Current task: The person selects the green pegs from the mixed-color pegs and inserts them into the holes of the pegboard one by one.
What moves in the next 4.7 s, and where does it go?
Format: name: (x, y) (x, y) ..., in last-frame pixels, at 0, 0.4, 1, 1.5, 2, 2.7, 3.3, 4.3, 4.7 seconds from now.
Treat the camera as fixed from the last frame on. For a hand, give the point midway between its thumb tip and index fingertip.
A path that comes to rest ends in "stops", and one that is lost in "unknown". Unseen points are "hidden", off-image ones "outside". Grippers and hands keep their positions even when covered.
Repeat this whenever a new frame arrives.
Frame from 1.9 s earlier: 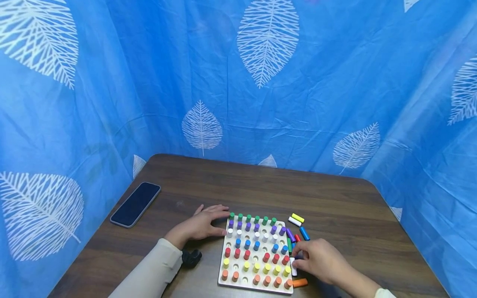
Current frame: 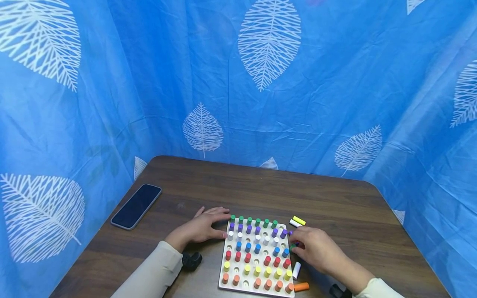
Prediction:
green peg: (292, 246) (293, 239) (281, 223) stops
right hand: (292, 252) (293, 240) (283, 216) (283, 216) (283, 221) (297, 236) (294, 239) (291, 236) (289, 237)

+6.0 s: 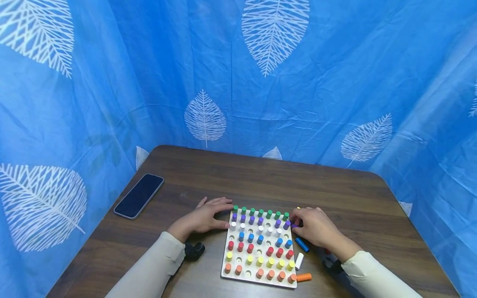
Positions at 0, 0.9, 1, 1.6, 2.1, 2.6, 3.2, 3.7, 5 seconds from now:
purple peg: (294, 226) (355, 233) (354, 230) (350, 215) (347, 204) (321, 227) (310, 224) (294, 202) (268, 216)
blue peg: hidden (335, 205) (335, 205) (335, 205) (339, 196) (311, 219) (302, 228) stops
right hand: (293, 228) (355, 223) unknown

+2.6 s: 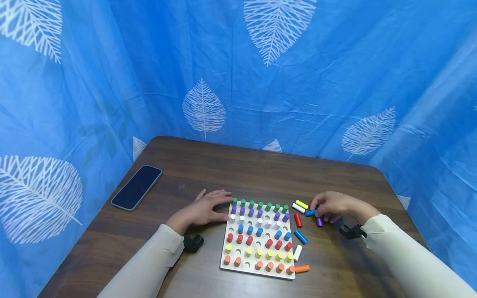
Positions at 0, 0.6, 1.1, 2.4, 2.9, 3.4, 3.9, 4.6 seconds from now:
purple peg: (320, 221) (309, 218) (294, 196) (268, 210) (269, 211) stops
blue peg: (311, 213) (302, 222) stops
right hand: (317, 215) (309, 213) (294, 199) (266, 214) (267, 215) (268, 215) (267, 215) (293, 218)

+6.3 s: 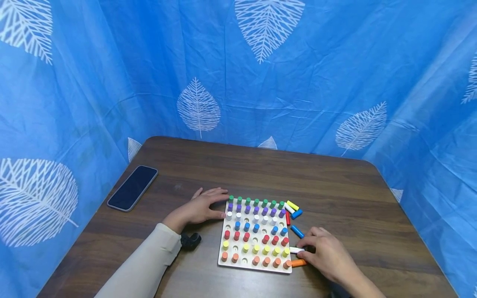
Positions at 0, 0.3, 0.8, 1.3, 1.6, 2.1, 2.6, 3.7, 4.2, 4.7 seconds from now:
white peg: (297, 250) (299, 246) (306, 230) (290, 214) (274, 208) (260, 205) (249, 212) (246, 216) stops
right hand: (298, 256) (302, 251) (307, 233) (292, 215) (277, 210) (260, 207) (250, 213) (245, 218) stops

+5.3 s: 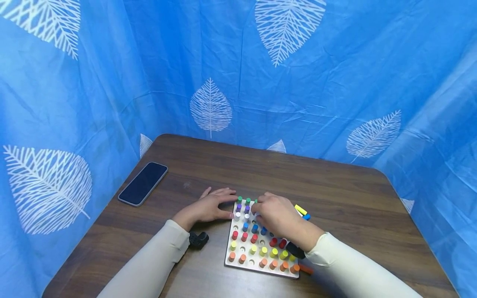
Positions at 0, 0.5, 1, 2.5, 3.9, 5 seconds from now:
white peg: hidden hidden hidden (298, 214) (289, 206) (288, 206)
right hand: (255, 220) (255, 220) (257, 221) (297, 197) (291, 209) (289, 208)

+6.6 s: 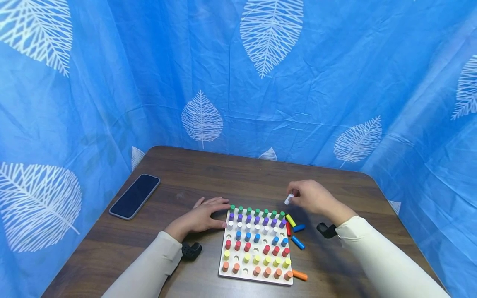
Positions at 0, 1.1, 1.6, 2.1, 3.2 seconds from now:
white peg: (288, 199) (285, 199) (277, 206) (282, 220) (283, 231)
right hand: (290, 200) (286, 201) (278, 209) (284, 223) (284, 235)

